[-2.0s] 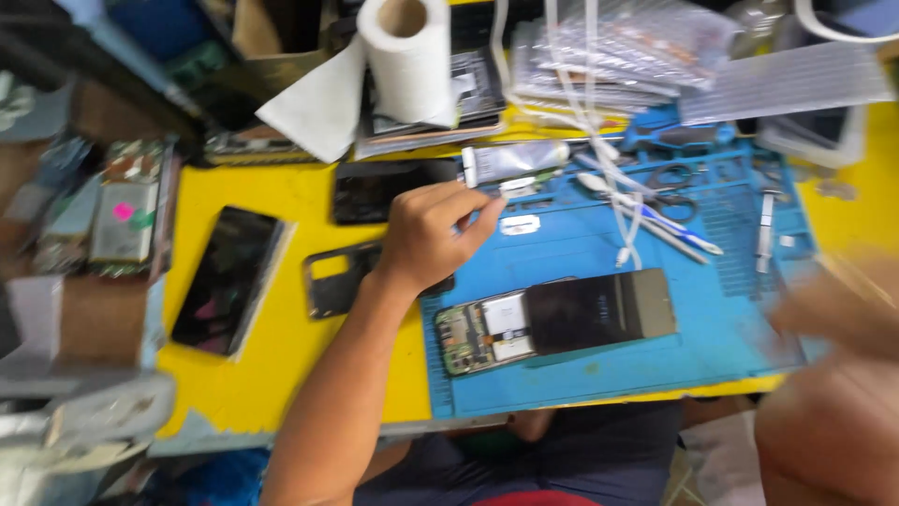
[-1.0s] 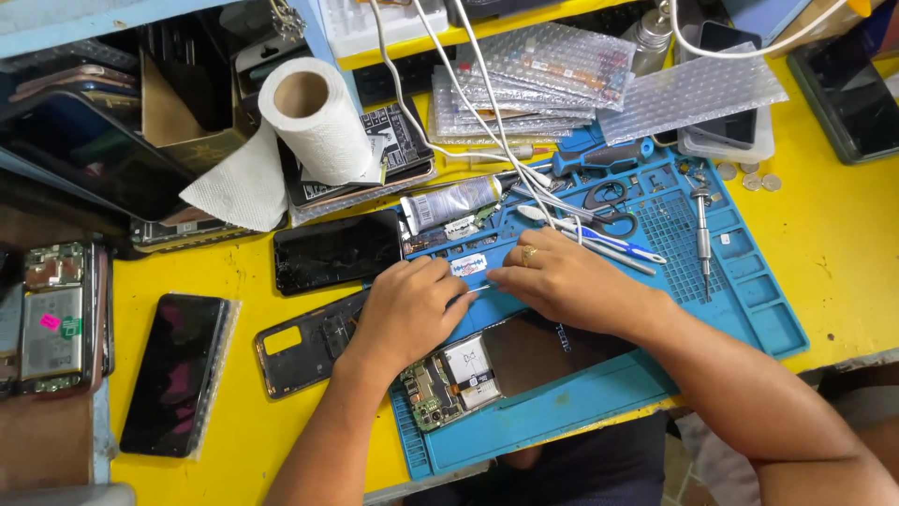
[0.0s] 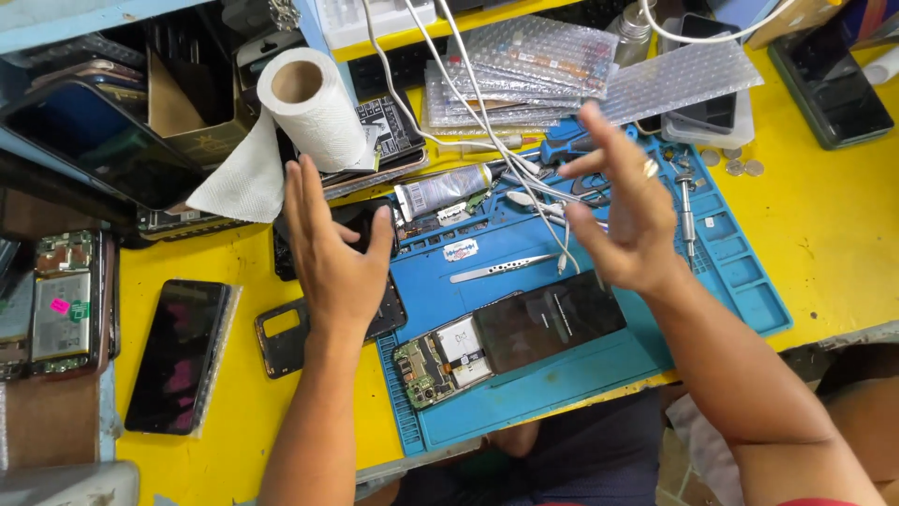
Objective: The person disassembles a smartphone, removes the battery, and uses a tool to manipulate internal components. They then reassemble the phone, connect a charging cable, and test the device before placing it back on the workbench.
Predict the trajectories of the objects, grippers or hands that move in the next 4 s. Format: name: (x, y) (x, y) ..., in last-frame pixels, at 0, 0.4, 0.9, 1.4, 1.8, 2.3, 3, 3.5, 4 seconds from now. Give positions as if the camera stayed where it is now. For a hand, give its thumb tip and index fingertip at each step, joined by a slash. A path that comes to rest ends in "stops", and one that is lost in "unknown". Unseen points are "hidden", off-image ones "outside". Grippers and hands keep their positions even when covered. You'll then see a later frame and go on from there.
left hand: (382, 213)/(304, 159) (431, 231)/(422, 217) (499, 305)/(508, 294) (571, 369)/(575, 302) (559, 347)/(550, 300) (540, 342)/(541, 301) (468, 278)/(462, 271) (538, 359)/(544, 286) (540, 369)/(554, 297)
right hand: (565, 206)/(598, 133) (514, 254)/(496, 246) (520, 256)/(519, 252) (538, 228)/(525, 213) (539, 225)/(529, 207) (536, 227)/(526, 210) (525, 257)/(512, 248) (533, 239)/(537, 237) (545, 257)/(537, 253)

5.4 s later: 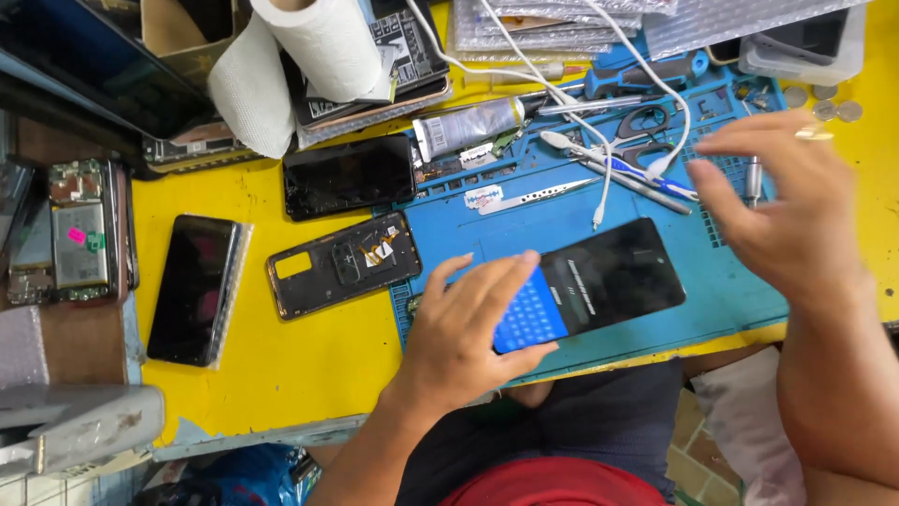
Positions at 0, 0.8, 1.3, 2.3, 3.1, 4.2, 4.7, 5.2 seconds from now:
left hand: (554, 342)/(530, 263) (417, 293)/(418, 322) (424, 304)/(430, 329) (439, 316)/(441, 336) (428, 326)/(435, 347) (450, 334)/(450, 346) (445, 333)/(447, 354) (438, 319)/(429, 333)
right hand: (667, 197)/(680, 162) (587, 335)/(580, 256) (587, 332)/(585, 250) (586, 328)/(588, 247) (588, 329)/(589, 246) (586, 329)/(588, 244) (587, 328)/(590, 243) (600, 331)/(610, 235)

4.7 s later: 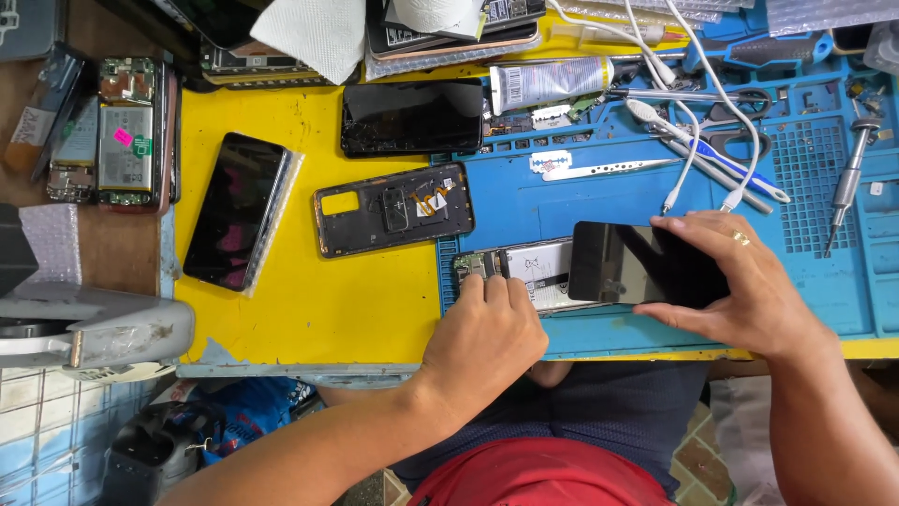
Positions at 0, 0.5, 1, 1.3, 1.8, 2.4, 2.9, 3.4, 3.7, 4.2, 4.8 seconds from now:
black smartphone display panel: (649, 264) (666, 260) (780, 128) (514, 110) (422, 115) (463, 114) stops
opened smartphone body with exposed battery: (538, 277) (538, 277) (538, 277) (538, 277) (538, 277) (538, 277) (535, 243) (508, 134) (422, 104) (484, 135) (495, 149)
left hand: (497, 294)/(495, 317) (498, 278)/(484, 291) (334, 81)/(338, 83) (321, 84)/(326, 81) (321, 84)/(329, 86) (521, 330)/(509, 257) (505, 267)/(514, 182) (532, 131)/(547, 112) (435, 95)/(466, 71) (478, 117)/(540, 116) (509, 131)/(555, 147)
right hand: (644, 313)/(673, 223) (660, 317)/(701, 217) (751, 191)/(836, 60) (522, 171)/(525, 65) (436, 160)/(432, 77) (569, 214)/(565, 202) (566, 224)/(541, 202) (591, 143)/(581, 125) (717, 69)/(712, 70) (739, 40)/(739, 30) (708, 49)/(690, 29)

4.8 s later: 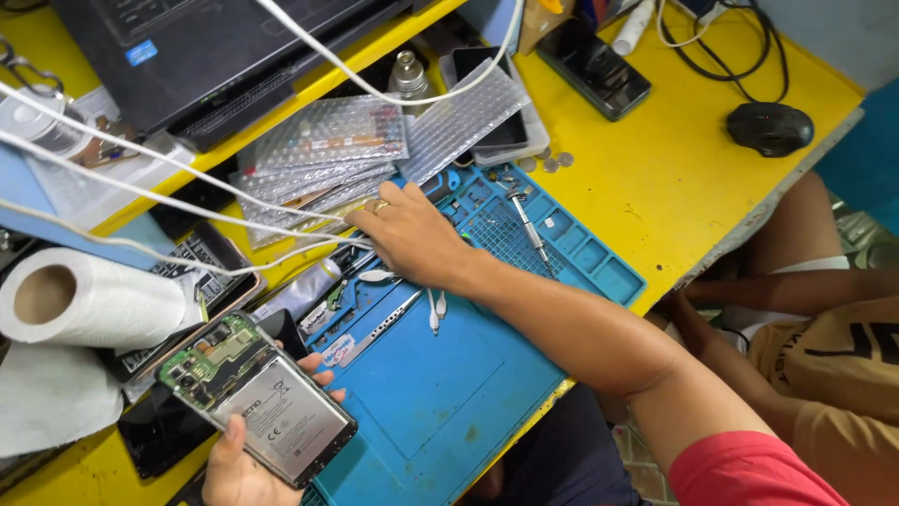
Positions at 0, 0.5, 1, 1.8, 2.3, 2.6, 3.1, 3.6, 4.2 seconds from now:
opened smartphone body with exposed battery: (257, 401) (250, 404) (270, 412) (338, 439) outside (379, 503) (382, 485) (389, 463) (370, 482)
brown cardboard box of supplies: (541, 25) (541, 25) (531, 18) (623, 40) (523, 280) (473, 325) stops
yellow-handled paintbrush: (551, 7) (551, 7) (551, 7) (648, 21) (567, 340) (523, 362) (522, 301) (472, 288) (457, 310)
pink and white sticker strip: hidden hidden hidden hidden (467, 234) (402, 310) (389, 307) stops
left hand: (233, 411)/(308, 361) (212, 417)/(270, 356) (245, 423)/(303, 379) (343, 430)/(369, 412) (395, 505)/(385, 492) (399, 498)/(394, 471) (396, 486)/(398, 455) (397, 483)/(395, 468) (392, 489)/(386, 460)
right hand: (371, 225)/(351, 221) (532, 193)/(525, 203) (533, 29)/outside (643, 94)/(676, 93) (617, 353)/(603, 334) (586, 342)/(554, 329) (589, 322)/(577, 309) (560, 275)/(531, 274) (541, 350)/(525, 355)

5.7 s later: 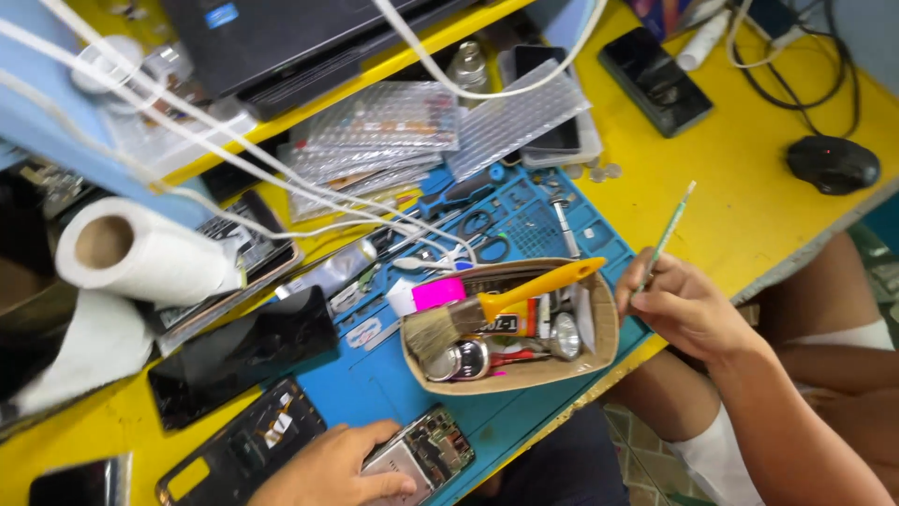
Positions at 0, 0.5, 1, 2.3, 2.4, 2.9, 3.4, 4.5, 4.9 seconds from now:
yellow-handled paintbrush: (503, 299) (503, 299) (503, 299) (477, 248) (436, 237) (319, 209) (303, 208) (272, 215) (273, 214)
thin green pen-like tool: (663, 242) (594, 247) (606, 273) (690, 241) (646, 293) (552, 291) hidden (540, 340) (540, 340)
small grey keypad phone: (512, 285) (512, 285) (512, 285) (517, 255) (486, 247) (409, 230) (396, 232) (367, 235) (372, 240)
T-7000 glue tube: (508, 320) (508, 320) (508, 320) (472, 283) (450, 268) (364, 253) (349, 251) (313, 258) (314, 262)
left hand: (417, 483)/(397, 464) (414, 466)/(406, 430) (417, 470)/(395, 431) (501, 295)/(484, 288) (487, 287)/(468, 268) (422, 260)/(406, 237) (411, 264)/(382, 219) (377, 266)/(354, 216) (381, 274)/(357, 219)
right hand: (633, 295)/(652, 315) (575, 306)/(572, 241) (582, 299)/(563, 262) (658, 276)/(630, 263) (638, 315)/(617, 288) (627, 283)/(576, 266) (532, 339)/(492, 302) (577, 296)/(522, 268) (569, 306)/(522, 283)

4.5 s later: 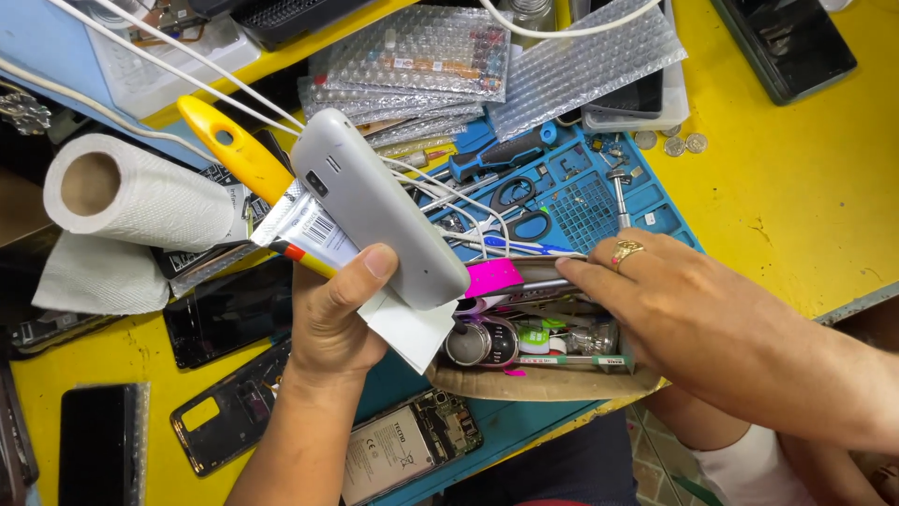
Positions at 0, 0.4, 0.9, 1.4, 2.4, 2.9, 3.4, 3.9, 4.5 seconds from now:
brown cardboard box of supplies: (548, 333) (548, 333) (548, 333) (568, 334) outside outside outside outside outside
yellow-handled paintbrush: (267, 176) (267, 176) (362, 194) (589, 327) outside outside hidden hidden outside
small grey keypad phone: (379, 209) (384, 218) (476, 252) hidden hidden hidden hidden hidden hidden
T-7000 glue tube: (312, 233) (310, 240) (404, 273) (589, 342) hidden hidden hidden hidden hidden
pink and white sticker strip: (489, 278) (489, 278) hidden hidden outside hidden hidden hidden hidden
left hand: (385, 252)/(368, 182) (388, 263)/(370, 188) (487, 310)/(451, 291) (562, 371)/(576, 284) (303, 328)/(300, 316) (239, 335)/(236, 325) (264, 337)/(260, 323) (295, 330)/(299, 320) (315, 321)/(312, 308)
right hand: (626, 307)/(563, 264) (614, 316)/(560, 281) (611, 386)/(615, 373) (634, 409)/(654, 259) outside outside outside outside outside

